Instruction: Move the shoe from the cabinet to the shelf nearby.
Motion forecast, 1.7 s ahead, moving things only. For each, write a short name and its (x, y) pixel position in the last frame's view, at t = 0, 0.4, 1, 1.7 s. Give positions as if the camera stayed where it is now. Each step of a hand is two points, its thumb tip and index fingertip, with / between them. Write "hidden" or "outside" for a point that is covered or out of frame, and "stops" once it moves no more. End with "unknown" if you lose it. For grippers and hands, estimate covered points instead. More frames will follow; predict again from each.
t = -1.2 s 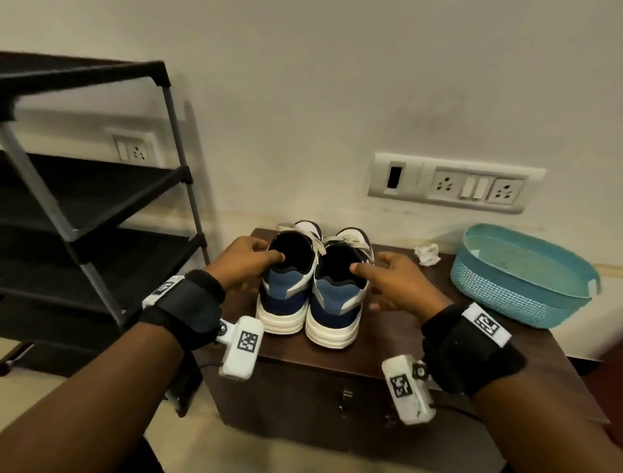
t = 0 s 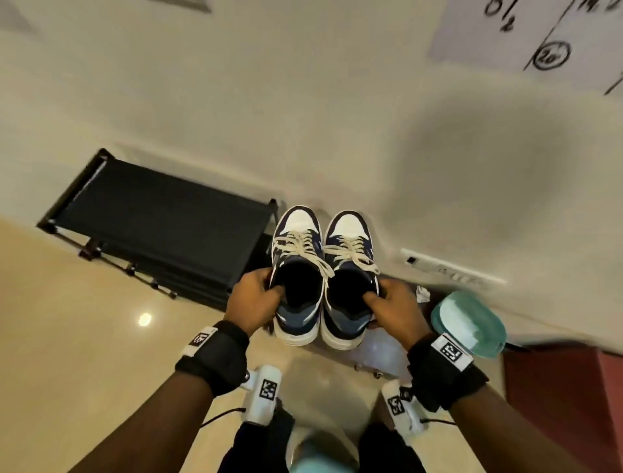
blue and white sneaker: (298, 276) (213, 210) (158, 188) (116, 190)
blue and white sneaker: (349, 280) (281, 217) (211, 195) (157, 203)
left hand: (280, 293)/(281, 295) (191, 225)/(199, 227) (134, 198)/(143, 195) (96, 196)/(108, 192)
right hand: (366, 297)/(361, 296) (305, 237)/(298, 236) (226, 209)/(222, 203) (165, 223)/(161, 213)

